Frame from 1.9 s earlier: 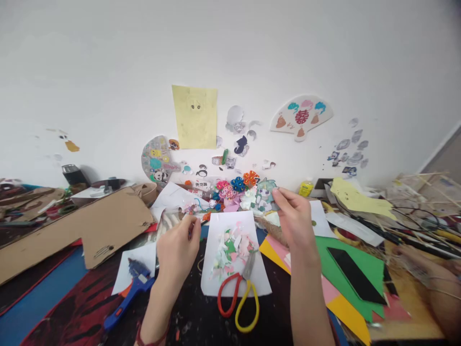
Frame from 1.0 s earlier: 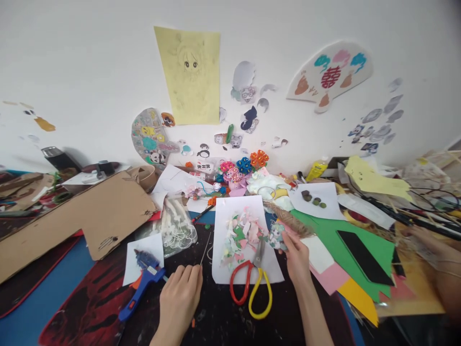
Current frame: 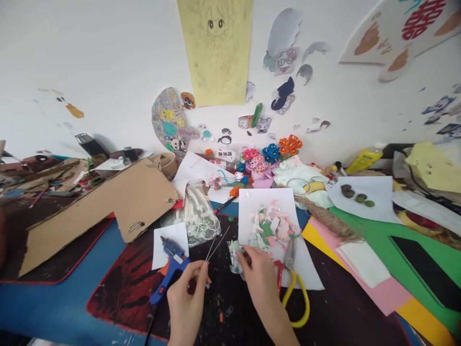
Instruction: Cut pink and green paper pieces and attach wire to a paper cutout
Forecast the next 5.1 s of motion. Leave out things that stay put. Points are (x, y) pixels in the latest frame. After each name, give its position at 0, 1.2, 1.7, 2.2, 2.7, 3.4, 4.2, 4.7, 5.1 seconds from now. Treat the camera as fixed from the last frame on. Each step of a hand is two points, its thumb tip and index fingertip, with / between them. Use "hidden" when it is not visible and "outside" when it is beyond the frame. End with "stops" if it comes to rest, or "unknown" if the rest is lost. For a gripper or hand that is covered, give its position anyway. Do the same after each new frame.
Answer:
thin metal wire: (212, 252) (229, 270) (231, 278) (220, 280) (193, 279) (171, 283) (161, 292) (170, 289) (192, 287)
left hand: (208, 268)/(207, 269) (237, 265)/(239, 268) (245, 273)/(249, 278) (224, 276)/(227, 279) (196, 277)/(195, 278) (173, 277)/(174, 281) (161, 288)/(159, 292) (172, 288)/(169, 287) (203, 285)/(202, 289)
right hand: (238, 251)/(238, 253) (250, 263)/(248, 271) (252, 271)/(254, 281) (264, 266)/(264, 271) (311, 272)/(313, 265) unknown

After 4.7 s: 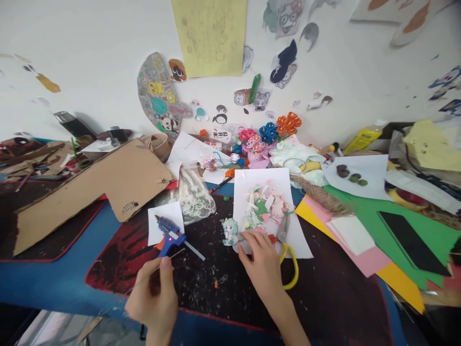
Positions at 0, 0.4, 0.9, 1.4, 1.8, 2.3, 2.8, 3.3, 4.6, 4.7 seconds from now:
green cartoon character paper cutout: (231, 232) (228, 231) (229, 260) (215, 269) (216, 266) (232, 259) (283, 260) stops
thin metal wire: (164, 261) (186, 259) (193, 264) (187, 267) (187, 263) (209, 256) (266, 249) (273, 252) (251, 245) (251, 244)
short piece of brown twine: hidden hidden (228, 226) (228, 226) (228, 225) (266, 204) (305, 235) (286, 237) (285, 244) (286, 245)
left hand: (166, 260)/(163, 259) (197, 257)/(197, 261) (213, 273)/(216, 276) (203, 272)/(205, 279) (206, 266)/(206, 278) (225, 257)/(224, 264) (275, 250)/(274, 255) (284, 257)/(289, 257) (265, 242)/(271, 242) (266, 242)/(270, 242)
right hand: (244, 244)/(240, 235) (229, 230)/(232, 223) (238, 261)/(241, 265) (238, 230)/(231, 225) (230, 218)/(230, 220) (265, 198)/(266, 200) (301, 229)/(303, 237) (282, 234)/(288, 240) (285, 248)/(285, 254) (286, 248)/(284, 254)

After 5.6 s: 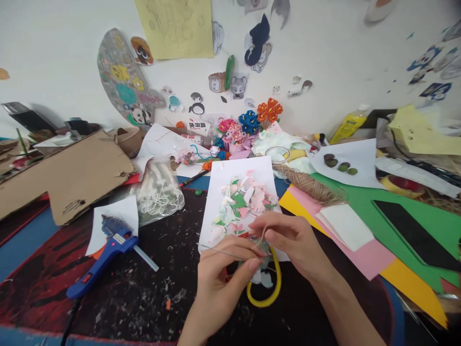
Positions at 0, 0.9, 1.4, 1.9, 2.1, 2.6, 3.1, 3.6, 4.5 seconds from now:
thin metal wire: (234, 251) (233, 243) (232, 244) (257, 275) (265, 280) (267, 271) (239, 190) (244, 197) (244, 195)
short piece of brown twine: (264, 235) (284, 247) (272, 238) (287, 271) (297, 274) (297, 278) stops
left hand: (257, 263)/(265, 268) (248, 248)/(251, 251) (247, 245)/(251, 245) (266, 268)/(265, 296) (277, 283)/(270, 317) (274, 278)/(263, 309) (236, 206)/(241, 203) (239, 204)/(239, 205) (241, 205)/(244, 205)
right hand: (263, 232)/(254, 227) (292, 244)/(292, 248) (270, 234)/(270, 238) (270, 237)/(269, 239) (267, 236)/(265, 238) (275, 220)/(267, 218) (240, 184)/(244, 198) (247, 195)/(251, 205) (253, 197)/(248, 192)

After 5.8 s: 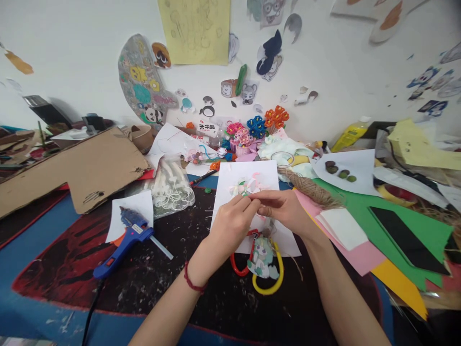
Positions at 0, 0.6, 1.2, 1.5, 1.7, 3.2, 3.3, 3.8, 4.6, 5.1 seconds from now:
thin metal wire: (256, 200) (259, 200) (258, 199) hidden hidden hidden hidden (256, 199) (254, 200) (246, 204)
left hand: (256, 207)/(254, 211) (257, 206)/(259, 200) (254, 208)/(253, 212) (253, 209)/(254, 210) (254, 211)/(256, 209) (254, 218)/(256, 224) (255, 218)/(256, 223) (258, 204)/(251, 210) (246, 202)/(246, 207) (234, 206)/(242, 212)
right hand: (256, 209)/(249, 196) (262, 203)/(260, 204) (263, 197)/(260, 203) (258, 209)/(246, 192) (254, 215)/(240, 201) (258, 224)/(243, 209) (258, 224)/(242, 209) (260, 199)/(258, 204) (259, 200)/(257, 202) (252, 207)/(248, 211)

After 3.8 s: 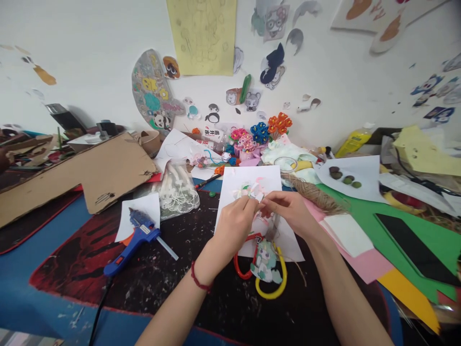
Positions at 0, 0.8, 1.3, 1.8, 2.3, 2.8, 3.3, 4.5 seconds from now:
thin metal wire: (259, 203) (257, 204) (250, 207) (248, 209) (247, 212) (247, 211) (247, 213) (245, 215)
left hand: (261, 207)/(254, 213) (249, 205)/(250, 210) (238, 209)/(245, 215) (235, 209)/(245, 215) (234, 213)/(242, 218) (233, 215)/(240, 220) (233, 218)/(239, 221) (235, 218)/(235, 227)
right hand: (263, 203)/(261, 207) (262, 203)/(261, 206) (255, 210)/(252, 215) (253, 213)/(251, 219) (251, 213)/(252, 225) (251, 214)/(253, 228) (251, 214)/(254, 229) (248, 221)/(258, 238)

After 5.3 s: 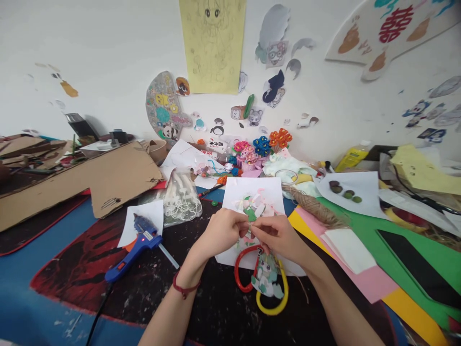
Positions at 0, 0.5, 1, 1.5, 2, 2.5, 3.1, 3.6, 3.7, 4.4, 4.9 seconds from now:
thin metal wire: (249, 225) (247, 225) (249, 222) (249, 223) (250, 223) (253, 217) (252, 218) (235, 219) stops
left hand: (238, 228)/(240, 238) (237, 229)/(239, 238) (235, 227)/(239, 233) (236, 227)/(240, 231) (236, 229)/(240, 234) (243, 221)/(248, 226) (250, 226)/(250, 228) (250, 226)/(251, 227) (250, 225)/(252, 225) (252, 223)/(253, 222) (253, 225)/(255, 225)
right hand: (251, 229)/(254, 241) (251, 229)/(257, 244) (251, 225)/(253, 239) (252, 225)/(255, 242) (252, 226)/(258, 244) (256, 217)/(257, 228) (257, 216)/(256, 225) (257, 214)/(258, 224) (260, 211)/(260, 222) (262, 210)/(260, 218) (255, 222)/(249, 211)

